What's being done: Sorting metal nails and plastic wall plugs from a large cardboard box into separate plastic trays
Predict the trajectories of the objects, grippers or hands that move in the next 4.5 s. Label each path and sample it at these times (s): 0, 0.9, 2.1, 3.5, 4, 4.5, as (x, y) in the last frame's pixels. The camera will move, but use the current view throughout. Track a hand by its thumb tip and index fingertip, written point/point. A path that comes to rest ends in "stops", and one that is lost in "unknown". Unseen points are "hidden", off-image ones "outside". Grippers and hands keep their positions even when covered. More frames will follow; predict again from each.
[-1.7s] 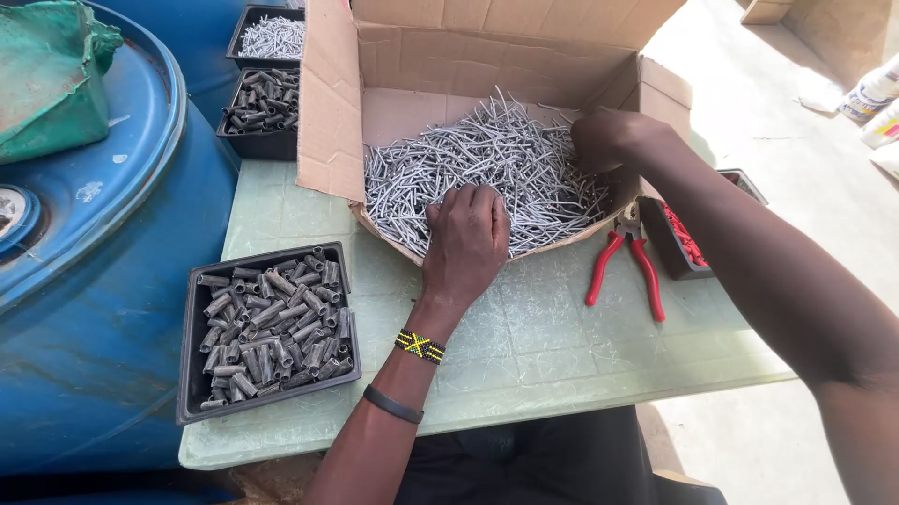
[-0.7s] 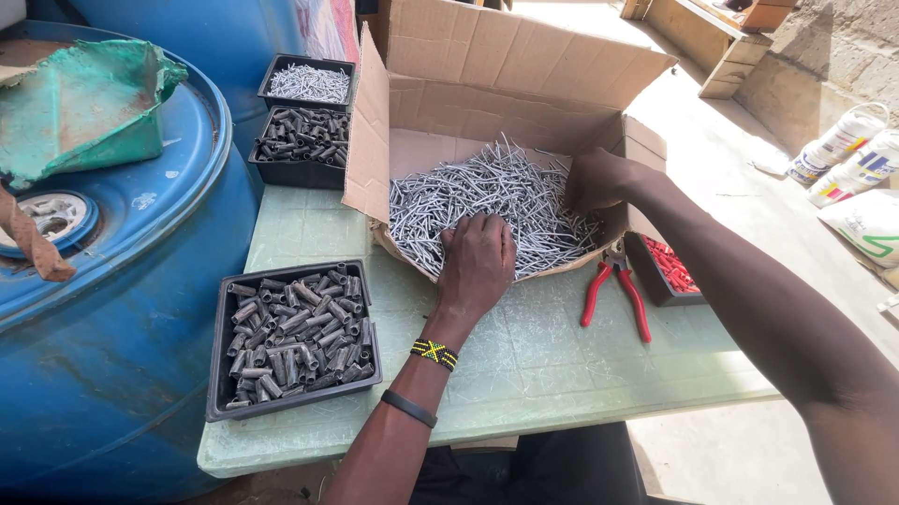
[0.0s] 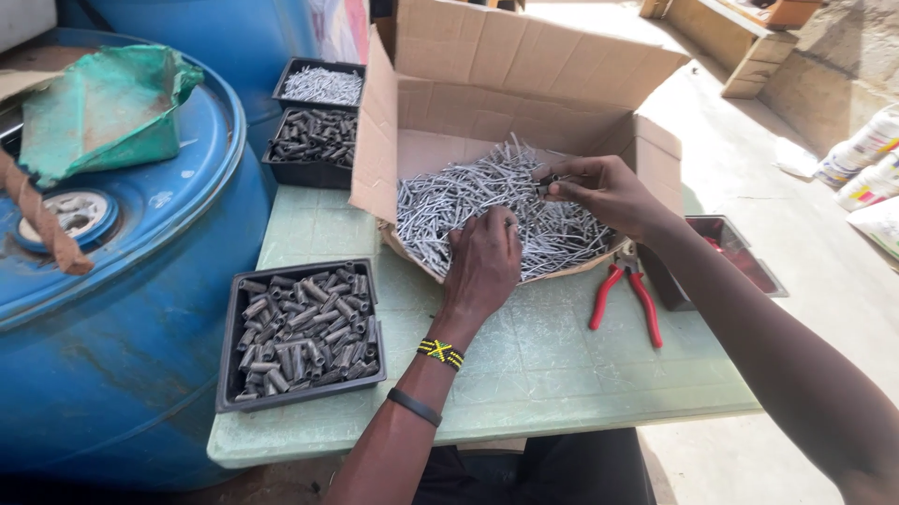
black plastic wall plug: (546, 181) (220, 303) hidden hidden hidden hidden
right hand: (543, 188)/(534, 172) (222, 302)/(214, 301) (607, 232)/(613, 223) (603, 233)/(594, 212) (606, 225)/(581, 196) (604, 234)/(598, 218)

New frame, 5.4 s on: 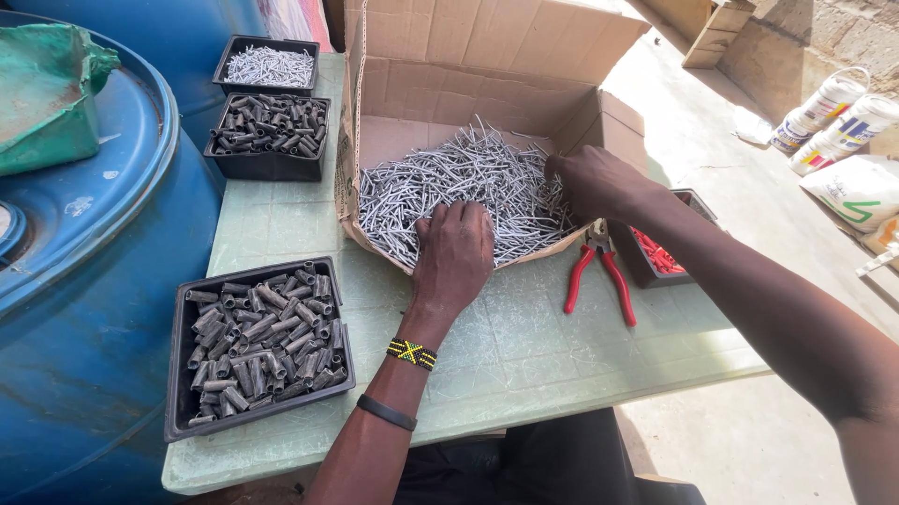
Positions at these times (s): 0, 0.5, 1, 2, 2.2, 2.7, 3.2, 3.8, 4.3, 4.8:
black plastic wall plug: hidden hidden hidden hidden hidden hidden hidden hidden (296, 293) (241, 268)
right hand: (575, 200)/(559, 179) (574, 201)/(555, 176) (570, 185)/(565, 186) (568, 200)/(564, 200) (561, 194)/(555, 193) (570, 179)/(573, 185) (568, 178)/(573, 182) (575, 157)/(571, 157) (298, 302)/(290, 292) (242, 273)/(238, 264)

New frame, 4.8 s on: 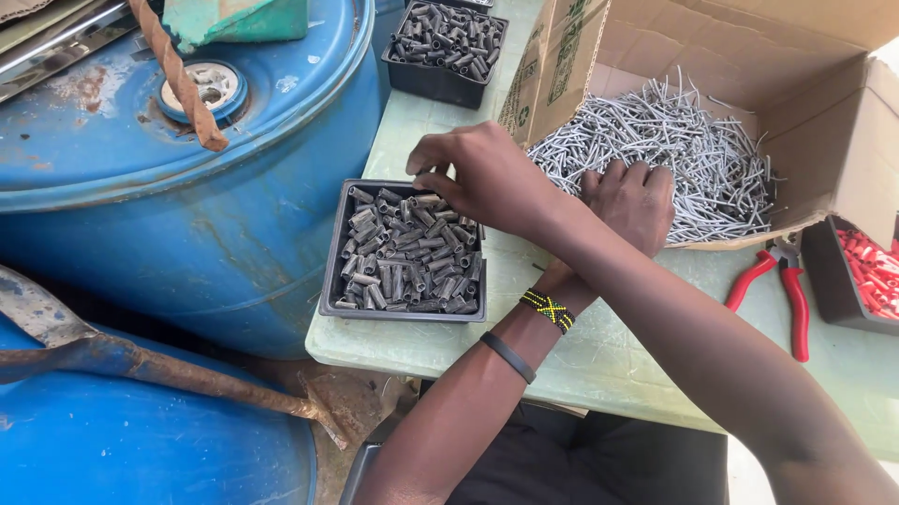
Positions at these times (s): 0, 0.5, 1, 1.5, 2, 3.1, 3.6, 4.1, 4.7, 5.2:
left hand: (667, 188)/(656, 195) (670, 203)/(653, 198) (676, 194)/(666, 203) stops
right hand: (418, 183)/(417, 173) (498, 221)/(467, 229) (764, 211)/(758, 210) (752, 212)/(734, 186) (751, 193)/(736, 137) (740, 210)/(729, 176) (765, 162)/(759, 155) (759, 210)/(740, 196) (754, 232)/(727, 214) (776, 198)/(742, 203)

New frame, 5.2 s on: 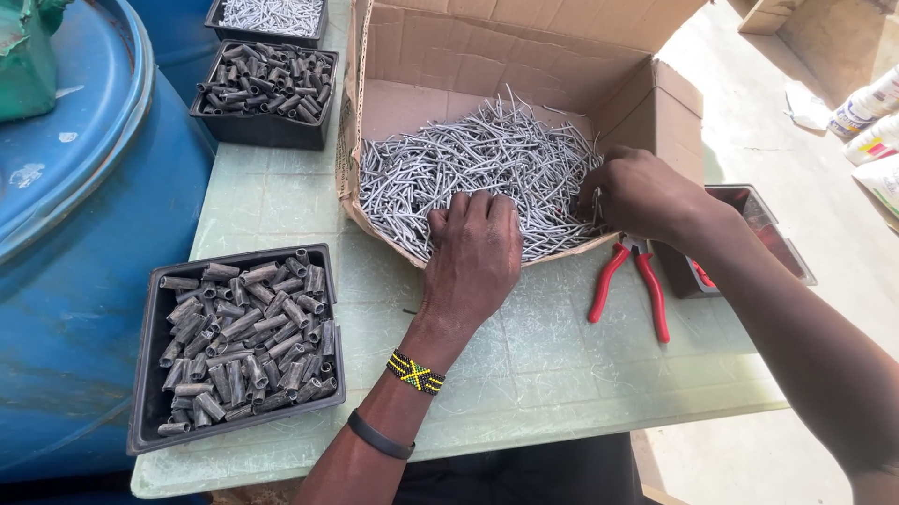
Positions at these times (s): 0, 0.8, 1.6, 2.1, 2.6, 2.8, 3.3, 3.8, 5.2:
left hand: (511, 217)/(507, 220) (511, 216)/(507, 218) (514, 214)/(509, 218) (512, 215)/(509, 219) (514, 216)/(508, 220) (513, 216)/(509, 221) (511, 216)/(508, 222) (488, 220)/(476, 216) (516, 215)/(510, 224)
right hand: (605, 197)/(581, 204) (584, 199)/(584, 189) (579, 211)/(567, 202) (578, 212)/(572, 206) (579, 213)/(579, 204) (582, 210)/(576, 201) (581, 218)/(568, 212) (411, 308)/(387, 285) (628, 132)/(606, 120)

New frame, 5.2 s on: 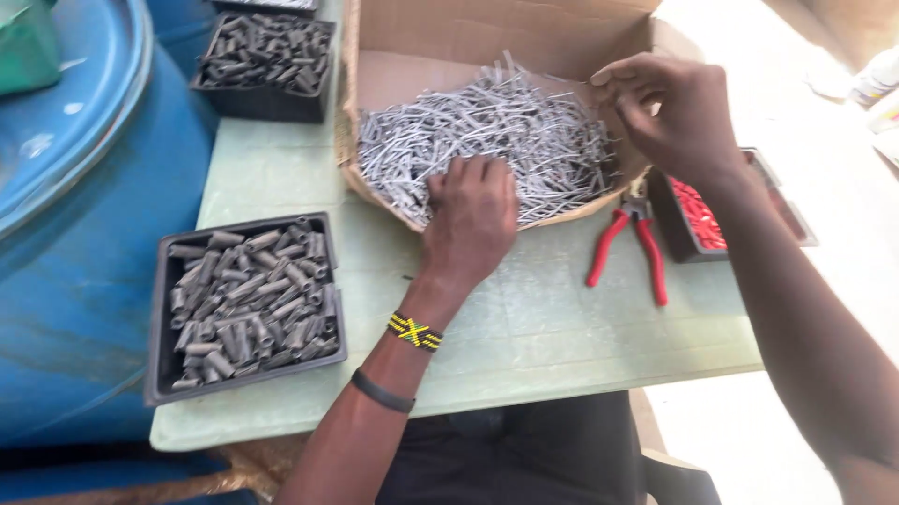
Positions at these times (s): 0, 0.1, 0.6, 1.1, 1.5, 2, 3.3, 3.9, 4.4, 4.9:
large cardboard box: (492, 91) (492, 91) (514, 82) (513, 85) (510, 86) (489, 91) stops
red plastic wall plug: hidden hidden hidden (586, 187) (586, 187) hidden hidden hidden (593, 157) hidden
left hand: (511, 182)/(505, 192) (510, 180)/(506, 189) (562, 151)/(567, 150) (555, 176)/(572, 176) (561, 191)/(564, 191) (548, 204)/(552, 196) (543, 199)/(546, 194) (544, 197)/(548, 192) (544, 199)/(548, 194) (545, 188)/(548, 196)
right hand: (621, 92)/(599, 81) (628, 117)/(617, 78) (647, 140)/(608, 109) (645, 155)/(615, 140) (633, 174)/(607, 166) (582, 192)/(577, 197) (571, 191)/(567, 187) (566, 186)/(568, 183) (604, 160)/(601, 146) (769, 176)/(771, 170)

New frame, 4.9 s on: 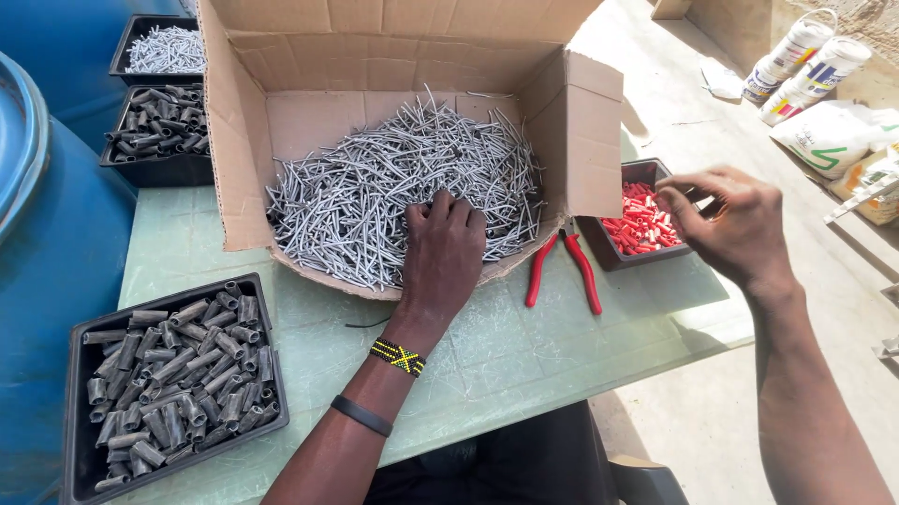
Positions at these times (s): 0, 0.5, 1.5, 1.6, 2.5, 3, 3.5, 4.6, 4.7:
black plastic wall plug: hidden hidden hidden (485, 210) (214, 403) hidden hidden hidden hidden
left hand: (469, 223)/(473, 230) (466, 223)/(473, 231) (461, 228)/(464, 226) (463, 228)/(464, 226) (465, 222)/(467, 229) (475, 231)/(466, 235) (448, 224)/(457, 224) (460, 223)/(465, 213) (457, 223)/(463, 214)
right hand: (660, 191)/(661, 185) (635, 211)/(608, 197) (484, 226)/(491, 224) (484, 214)/(483, 205) (218, 404)/(221, 391) (373, 284)/(355, 281) (495, 248)/(499, 225) (507, 186)/(503, 175) (501, 202)/(497, 197)

